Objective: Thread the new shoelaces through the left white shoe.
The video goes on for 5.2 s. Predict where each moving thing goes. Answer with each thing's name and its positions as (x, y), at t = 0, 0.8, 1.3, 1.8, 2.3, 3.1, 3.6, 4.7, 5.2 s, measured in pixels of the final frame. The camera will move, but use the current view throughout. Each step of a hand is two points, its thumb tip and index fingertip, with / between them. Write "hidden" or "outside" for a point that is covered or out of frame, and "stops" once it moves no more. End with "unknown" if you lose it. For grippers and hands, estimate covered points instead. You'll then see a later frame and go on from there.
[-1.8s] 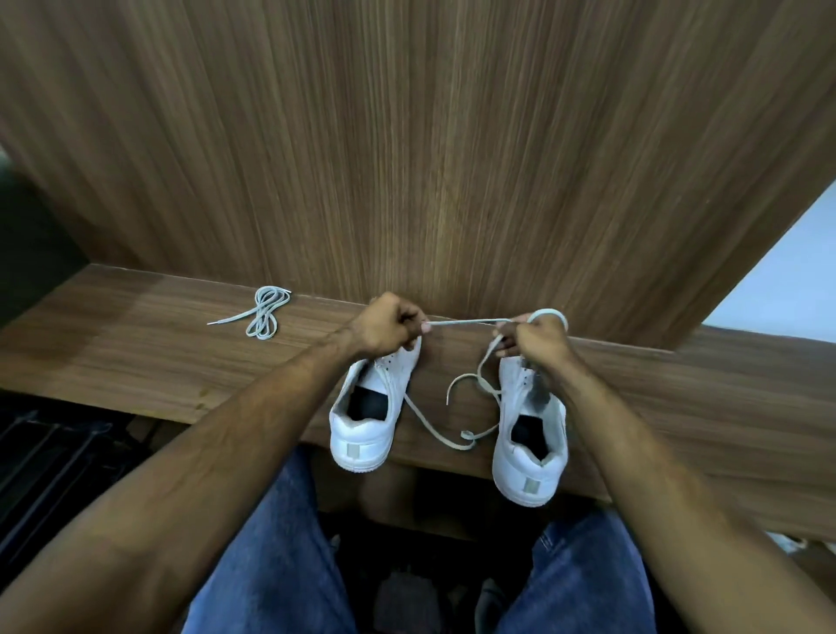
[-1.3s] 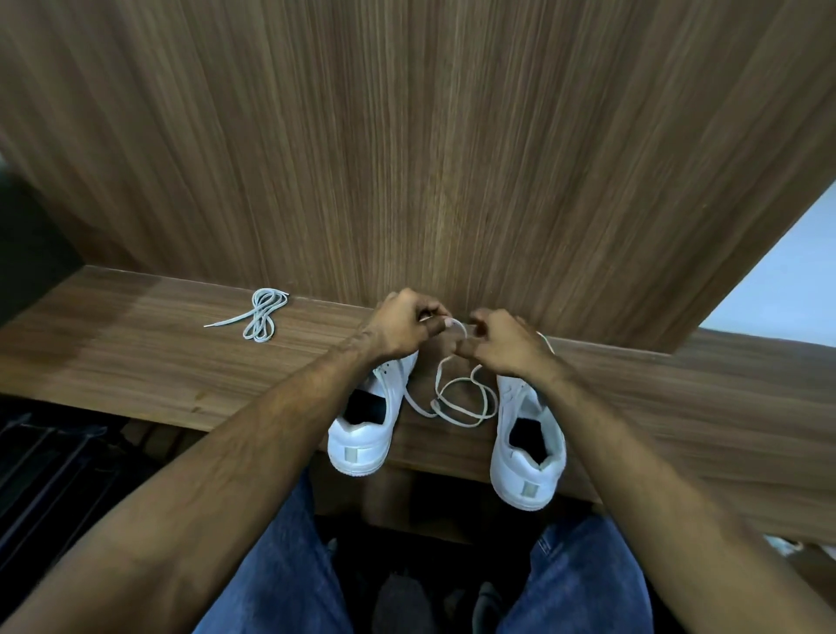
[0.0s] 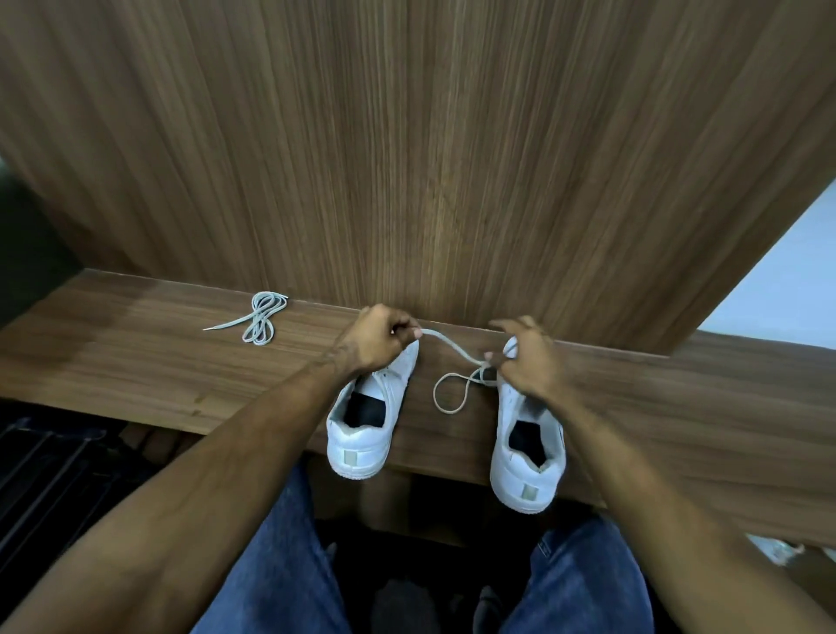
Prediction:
white sneaker: (370, 410) (370, 410) (382, 409) (401, 434) stops
white shoelace: (470, 363) (449, 393) (459, 397) (489, 364) (489, 362) (484, 373) (485, 373) (479, 376) (366, 347)
left hand: (417, 329)/(412, 341) (428, 350)/(425, 356) (381, 379)/(392, 367) (408, 389)/(408, 372) (417, 387)/(421, 376) (394, 371)/(394, 376) (391, 388)/(392, 381) (380, 375)/(384, 380) (296, 323)/(307, 311)
right hand: (488, 357)/(488, 329) (442, 362)/(439, 346) (468, 376)/(452, 375) (443, 378)/(435, 383) (436, 372)/(431, 377) (407, 378)/(400, 375) (411, 378)/(409, 382) (399, 379)/(402, 372) (394, 386)/(409, 371)

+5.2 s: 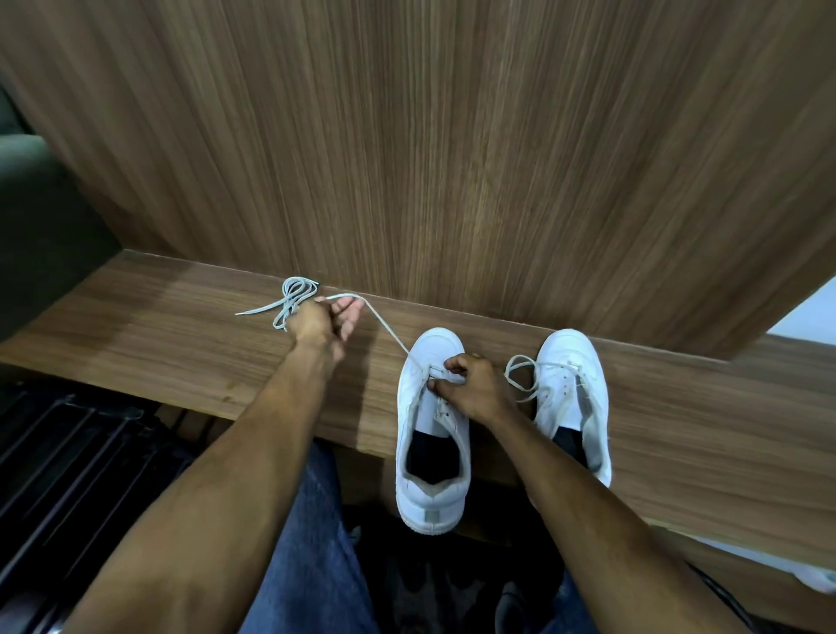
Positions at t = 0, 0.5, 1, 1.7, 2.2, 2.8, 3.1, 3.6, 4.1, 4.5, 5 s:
white shoelace: (398, 340) (519, 375) (400, 296) (421, 361) (407, 299) (411, 341) (421, 330) (462, 271) (493, 323) (487, 320) (452, 358)
left hand: (327, 314)/(339, 301) (420, 367)/(409, 369) (358, 247)/(366, 243) (412, 333)/(421, 347) (394, 264)/(387, 253) (419, 356)/(415, 371) (419, 270)/(423, 280) (465, 172)/(482, 170) (426, 254)/(419, 242) (473, 341)/(481, 357) (424, 354)/(425, 364)
right hand: (427, 382)/(442, 366) (429, 387)/(443, 366) (428, 390)/(444, 366) (427, 392)/(444, 366) (433, 388)/(444, 368) (445, 392)/(462, 395) (484, 352)/(474, 346) (486, 190)/(477, 167) (488, 239)/(479, 219) (517, 233)/(514, 210) (517, 343)/(515, 319)

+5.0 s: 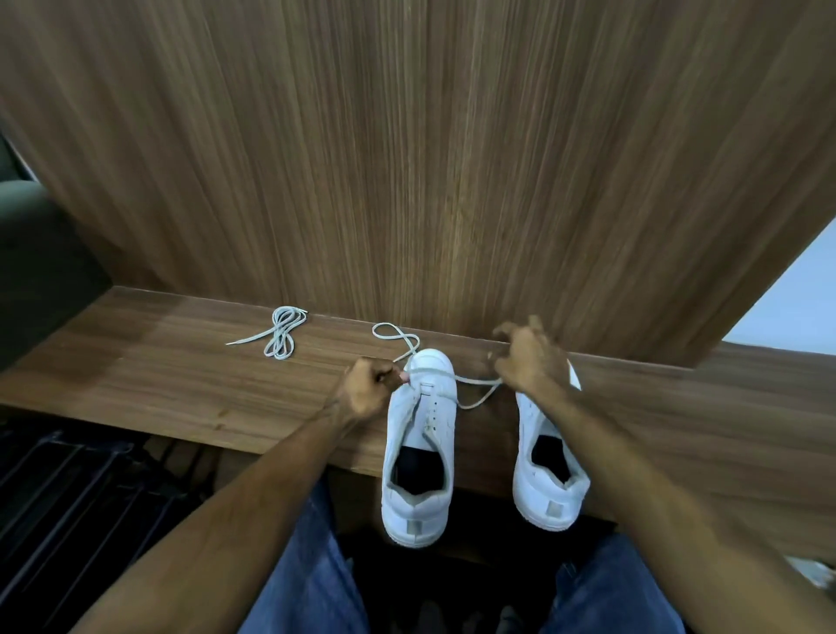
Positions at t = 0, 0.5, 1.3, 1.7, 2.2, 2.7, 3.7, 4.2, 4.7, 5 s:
white shoelace: (438, 374) (434, 379) (411, 352) (410, 350) (409, 350) (402, 351) (378, 339) (389, 350) (398, 359) (414, 377)
left hand: (410, 372)/(412, 381) (411, 379)/(407, 390) (399, 402)/(404, 410) (399, 402)/(406, 404) (388, 380)/(393, 379) (360, 352)/(353, 341) (375, 349)/(376, 350) (369, 326)/(373, 335) (425, 377)/(406, 389) (427, 335)/(424, 340)
right hand: (496, 357)/(494, 335) (480, 378)/(472, 385) (434, 398)/(428, 401) (425, 396)/(417, 398) (414, 403)/(425, 390) (417, 411)/(443, 419) (413, 416)/(434, 418) (416, 418)/(435, 417) stops

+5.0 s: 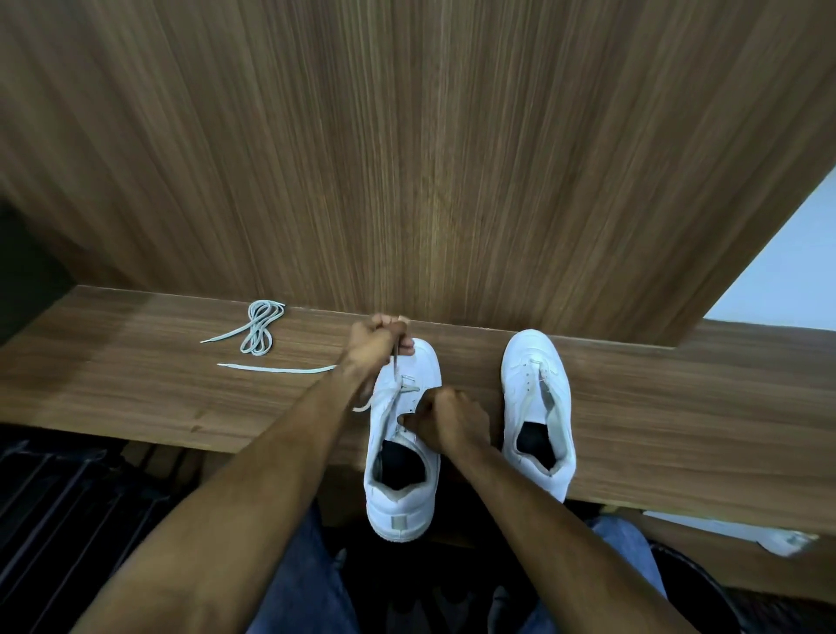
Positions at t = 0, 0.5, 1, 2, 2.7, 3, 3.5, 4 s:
white shoelace: (395, 370) (369, 370) (402, 365) (365, 371) (356, 367) stops
left hand: (407, 326)/(403, 331) (430, 303)/(428, 315) (385, 342)/(395, 341) (354, 330)/(349, 333) (413, 392)/(419, 396) (417, 387)/(418, 389) (419, 388)/(420, 392) (415, 394)/(419, 396)
right hand: (402, 414)/(419, 411) (423, 326)/(423, 330) (467, 348)/(470, 359) (392, 420)/(415, 391) (438, 401)/(435, 414) (442, 404)/(437, 413) (439, 390)/(432, 407) (436, 387)/(433, 395)

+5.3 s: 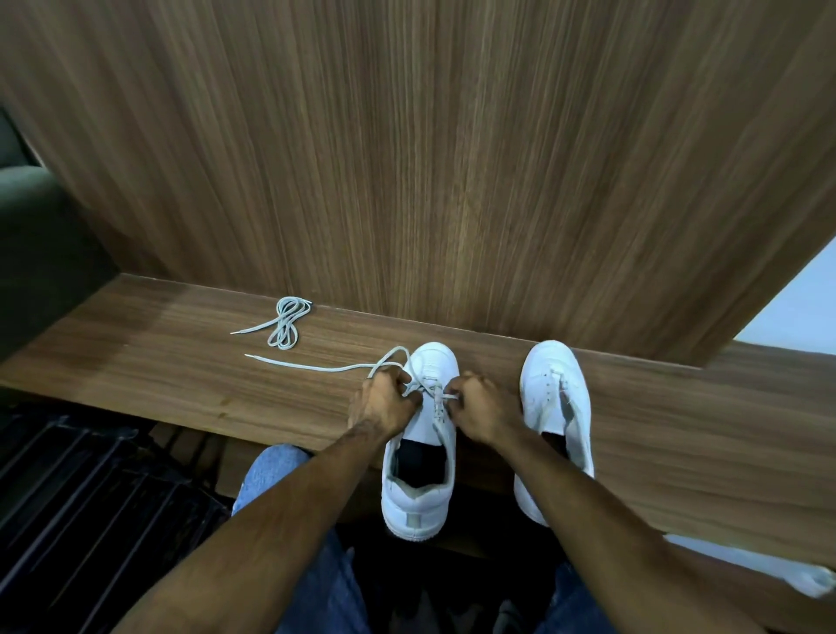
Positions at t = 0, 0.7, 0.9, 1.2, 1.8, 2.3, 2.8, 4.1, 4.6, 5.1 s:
white shoelace: (388, 362) (405, 372) (403, 372) (464, 379) (429, 387) (428, 391) (474, 381) (443, 379) (442, 383) (416, 389)
left hand: (420, 392)/(411, 381) (420, 391)/(400, 373) (419, 391)/(398, 372) (421, 393)/(402, 374) (413, 400)/(409, 407) (385, 383)/(376, 388) (476, 370)/(488, 373) (442, 375)/(440, 386) (438, 380)/(435, 391) (415, 395)/(414, 410)
right hand: (451, 398)/(445, 392) (456, 392)/(451, 376) (463, 379)/(455, 385) (572, 313)/(561, 313) (451, 397)/(449, 396) (483, 404)/(473, 407) (479, 319)/(476, 306) (453, 388)/(447, 373) (444, 392)/(435, 374) (432, 394)/(427, 399)

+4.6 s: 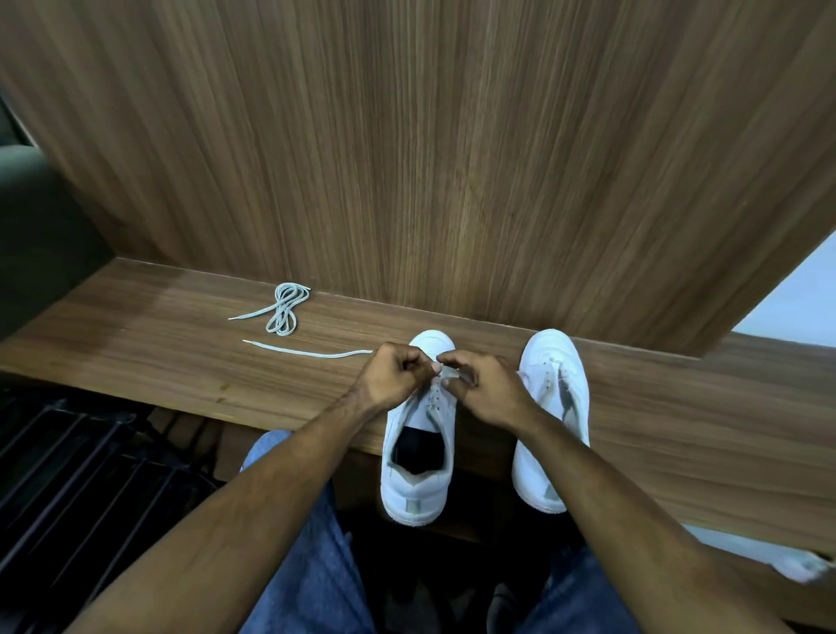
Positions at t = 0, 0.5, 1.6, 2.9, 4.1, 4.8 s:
white shoelace: (441, 370) (415, 376) (392, 355) (368, 354) (358, 348) (346, 352)
left hand: (438, 367)/(435, 378) (414, 382)/(413, 396) (373, 346)/(383, 348) (399, 370)/(396, 384) (405, 372)/(397, 379) (411, 340)/(407, 355)
right hand: (444, 379)/(435, 361) (432, 381)/(426, 386) (417, 394)/(435, 390) (421, 408)/(431, 409) (422, 409)/(432, 415) (432, 390)/(434, 384)

